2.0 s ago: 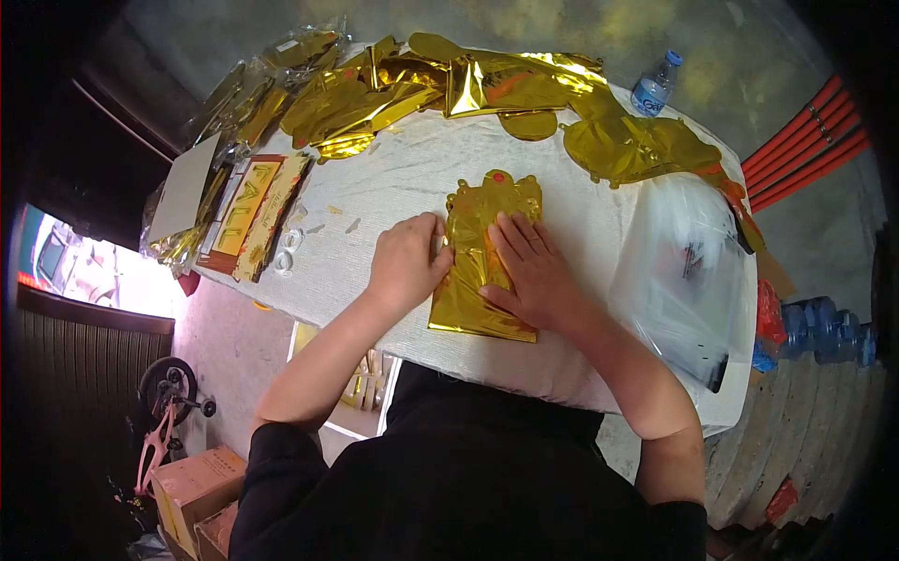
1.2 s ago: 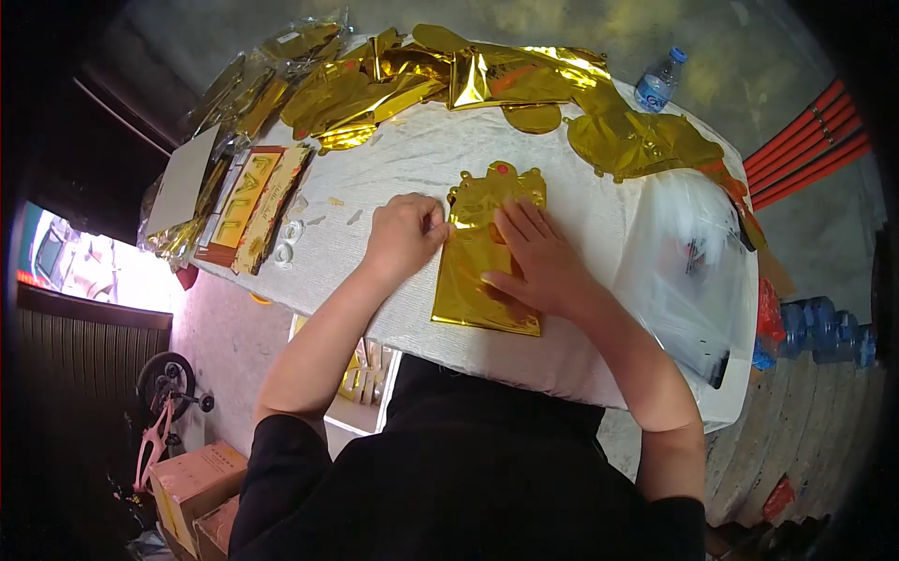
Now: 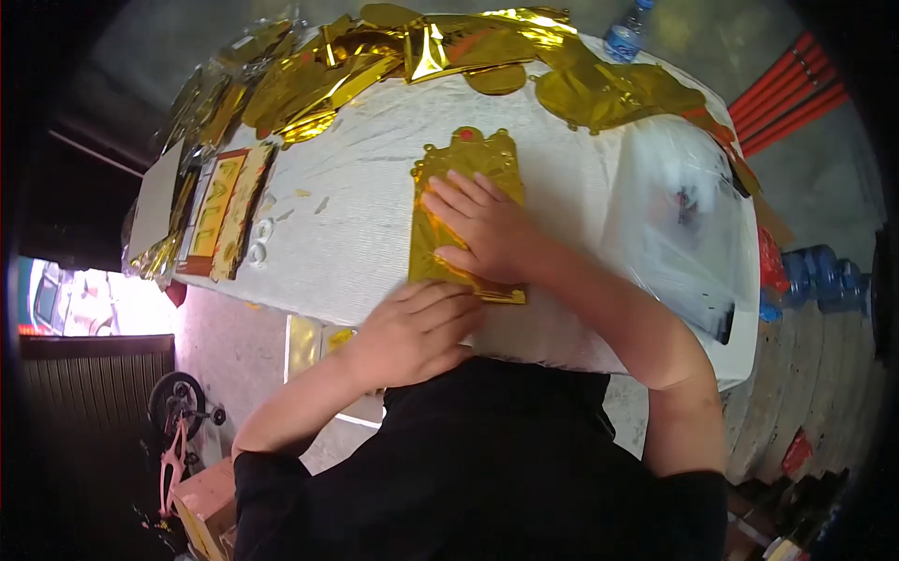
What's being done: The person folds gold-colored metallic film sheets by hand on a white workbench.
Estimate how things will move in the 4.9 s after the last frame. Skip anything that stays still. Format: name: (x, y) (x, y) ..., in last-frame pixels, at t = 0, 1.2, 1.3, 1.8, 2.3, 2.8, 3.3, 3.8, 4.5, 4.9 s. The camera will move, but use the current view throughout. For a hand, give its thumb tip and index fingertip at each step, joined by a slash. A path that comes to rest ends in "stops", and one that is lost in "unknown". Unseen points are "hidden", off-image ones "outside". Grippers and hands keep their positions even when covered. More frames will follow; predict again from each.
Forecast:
gold foil balloon sheet: (468, 222) (466, 221) (465, 220) (469, 218) (473, 229) (475, 259) (477, 265) (473, 270) (456, 270) (457, 267)
left hand: (468, 354)/(480, 313) (433, 179)/(426, 175) (429, 187)/(422, 185) (419, 194)/(411, 199) (425, 201)/(426, 199) (409, 222)/(417, 215) (430, 273)/(449, 258) (432, 276)/(448, 264) (408, 310)/(426, 288) (401, 220)/(412, 212)

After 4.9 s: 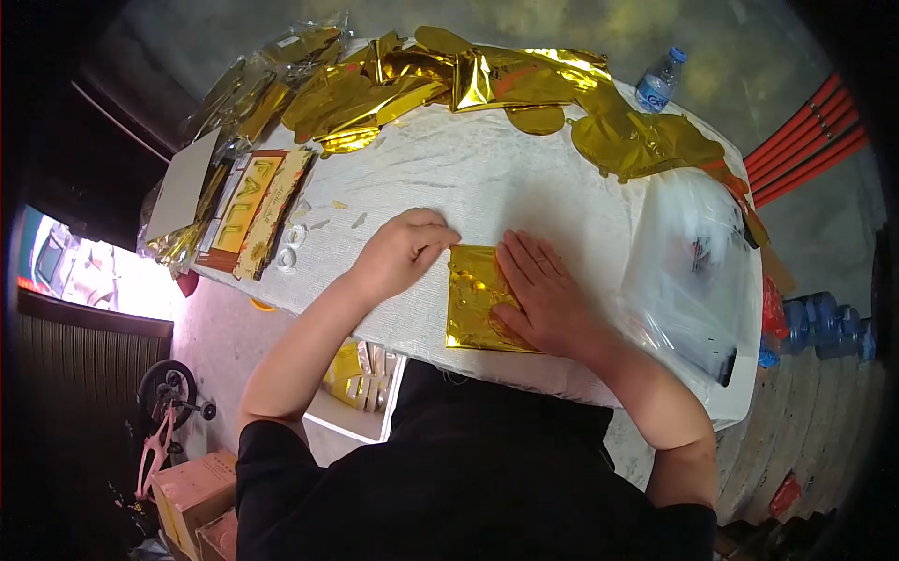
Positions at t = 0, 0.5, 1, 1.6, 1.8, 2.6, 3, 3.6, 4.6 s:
left hand: (440, 246)/(452, 239) (448, 252)/(459, 244) (453, 256)/(457, 248) (451, 265)/(460, 254) (453, 269)/(463, 256) (449, 269)/(460, 257) (450, 268)/(467, 251) (456, 269)/(465, 257) (436, 289)/(456, 269)

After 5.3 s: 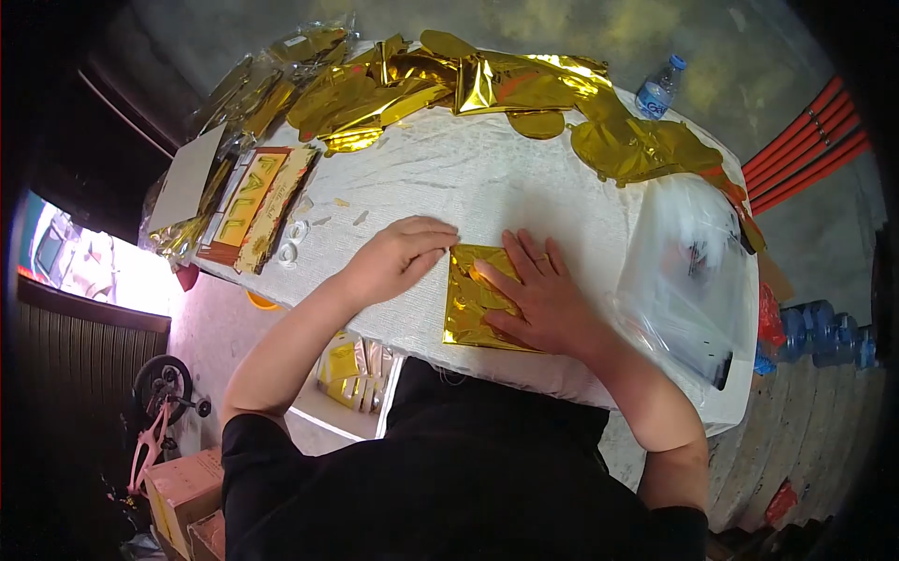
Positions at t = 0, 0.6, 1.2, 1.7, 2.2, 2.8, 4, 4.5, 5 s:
left hand: (438, 253)/(453, 242) (444, 252)/(455, 243) (443, 256)/(447, 249) (437, 258)/(448, 248) (440, 256)/(453, 243) (444, 265)/(455, 254) (432, 270)/(460, 261) (449, 268)/(462, 257) (451, 267)/(459, 257)

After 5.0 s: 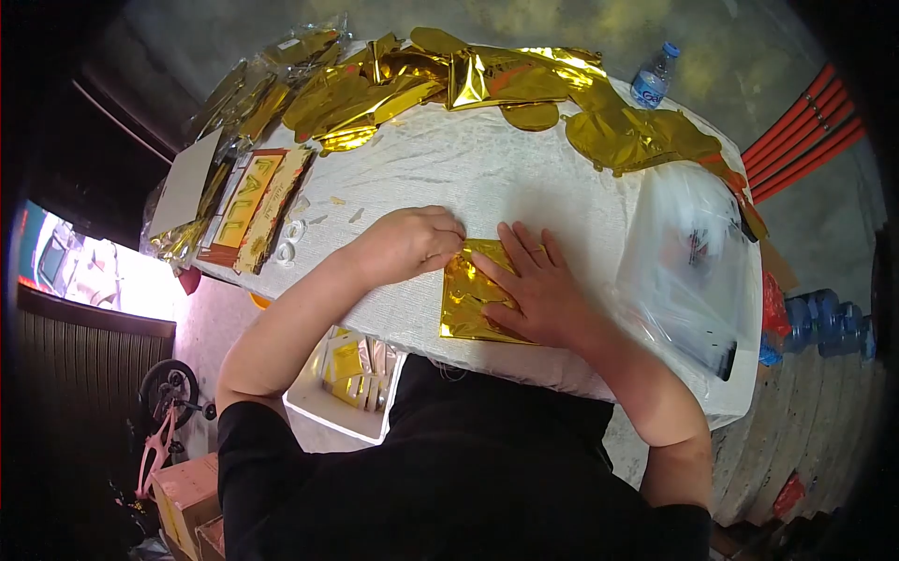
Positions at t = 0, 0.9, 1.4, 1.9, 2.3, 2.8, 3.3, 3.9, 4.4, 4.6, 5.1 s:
gold foil balloon sheet: (483, 290) (485, 291) (503, 291) (500, 293) (496, 330) (480, 293) (523, 197) (529, 203) (530, 199) (541, 195) (542, 197)
left hand: (446, 261)/(454, 251) (429, 275)/(456, 254) (433, 290)/(456, 261) (430, 290)/(455, 261) (429, 349)/(446, 304) (430, 314)/(432, 301) (491, 236)/(494, 261) (504, 254)/(503, 260) (506, 264)/(507, 260) (457, 245)/(461, 239) (290, 189)/(282, 192)
right hand: (488, 310)/(478, 254) (487, 309)/(495, 242) (571, 222)/(551, 201) (520, 290)/(522, 238) (514, 329)/(516, 271) (588, 268)/(564, 242) (521, 254)/(516, 254) (525, 257)/(520, 251) (520, 265)/(516, 260) (530, 265)/(526, 261) (535, 260)/(532, 258)

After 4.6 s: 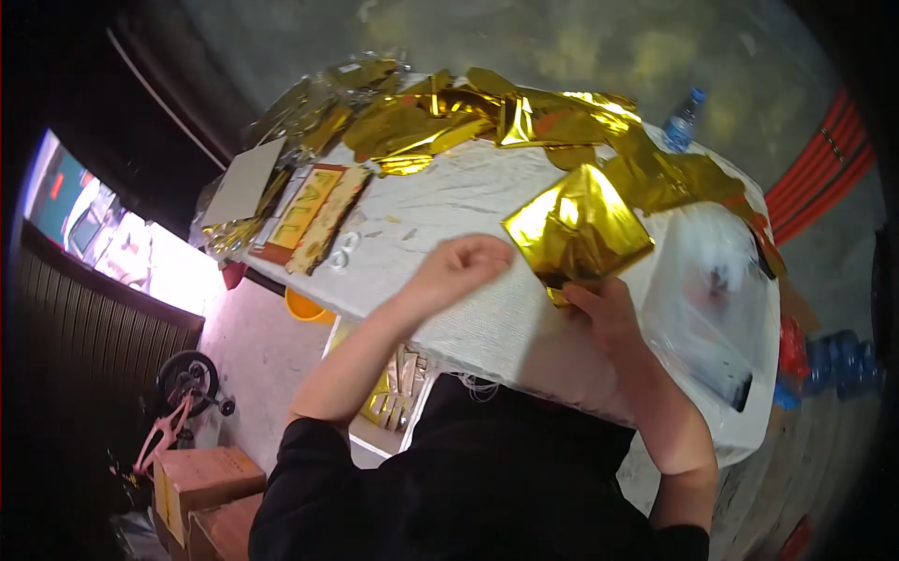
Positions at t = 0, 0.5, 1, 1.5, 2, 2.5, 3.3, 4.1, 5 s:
gold foil balloon sheet: (577, 229) (578, 230) (580, 232) (653, 210) (625, 211) (617, 214) (560, 234) stops
printed card with grey cardboard back: (312, 216) (311, 210) (308, 200) (477, 247) (514, 280) (514, 280) (511, 284) (510, 283) (510, 276)
small white ribbon roll: (348, 241) (348, 241) (348, 241) (348, 241) (415, 252) (521, 271) (529, 271) stops
left hand: (502, 266)/(505, 262) (349, 202)/(340, 205) (315, 174)/(307, 181) (437, 211)/(432, 215) (356, 241)/(348, 240) (512, 282)/(513, 271) (473, 267)/(452, 255) (465, 247)/(466, 243) (473, 242)/(478, 235)
right hand: (564, 290)/(561, 287) (569, 285)/(566, 284) (566, 291)/(564, 287) (627, 252)/(622, 257) (604, 264)/(599, 265) (600, 265)/(596, 260) (553, 292)/(550, 295) stops

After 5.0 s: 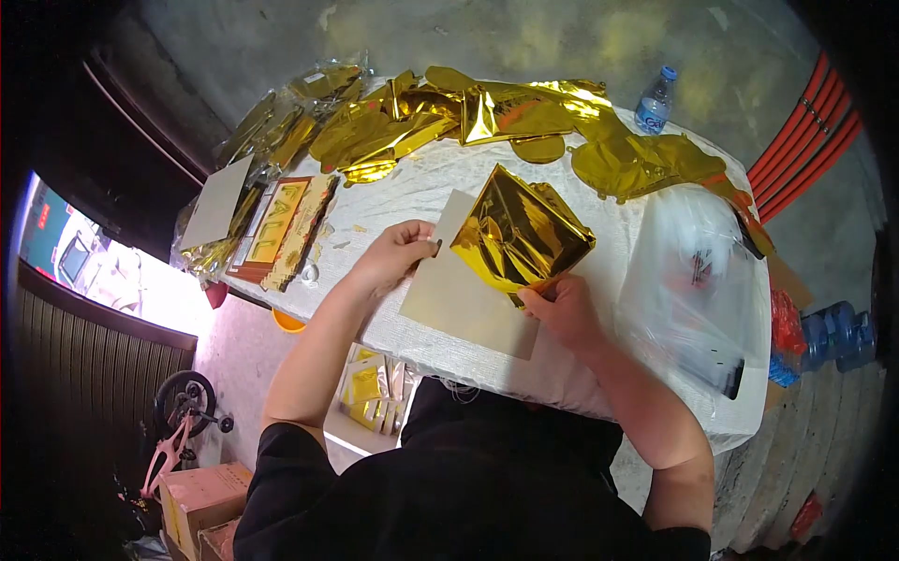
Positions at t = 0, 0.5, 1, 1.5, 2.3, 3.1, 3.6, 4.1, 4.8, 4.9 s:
gold foil balloon sheet: (521, 231) (525, 231) (555, 214) (530, 252) (503, 283) (502, 280) (504, 278) (506, 281) (550, 289) (549, 288)
printed card with grey cardboard back: (478, 278) (478, 283) (495, 283) (497, 285) (497, 285) (497, 285) (497, 285) (497, 285) (543, 290) (543, 290)
left hand: (437, 246)/(443, 237) (400, 232)/(398, 231) (469, 318)/(480, 292) (399, 301)/(399, 292) (466, 320)/(461, 310) (503, 316)/(505, 275) (504, 315)/(508, 274) (489, 323)/(495, 271) (537, 329)/(545, 275) (537, 330)/(546, 277)
right hand: (520, 291)/(519, 292) (521, 290)/(521, 290) (560, 270)/(556, 266) (541, 305)/(537, 301) (523, 325)/(516, 321) (544, 305)/(545, 308) (530, 333)/(539, 243) (544, 322)/(551, 230) (556, 286)/(564, 247) (554, 289)/(565, 250)

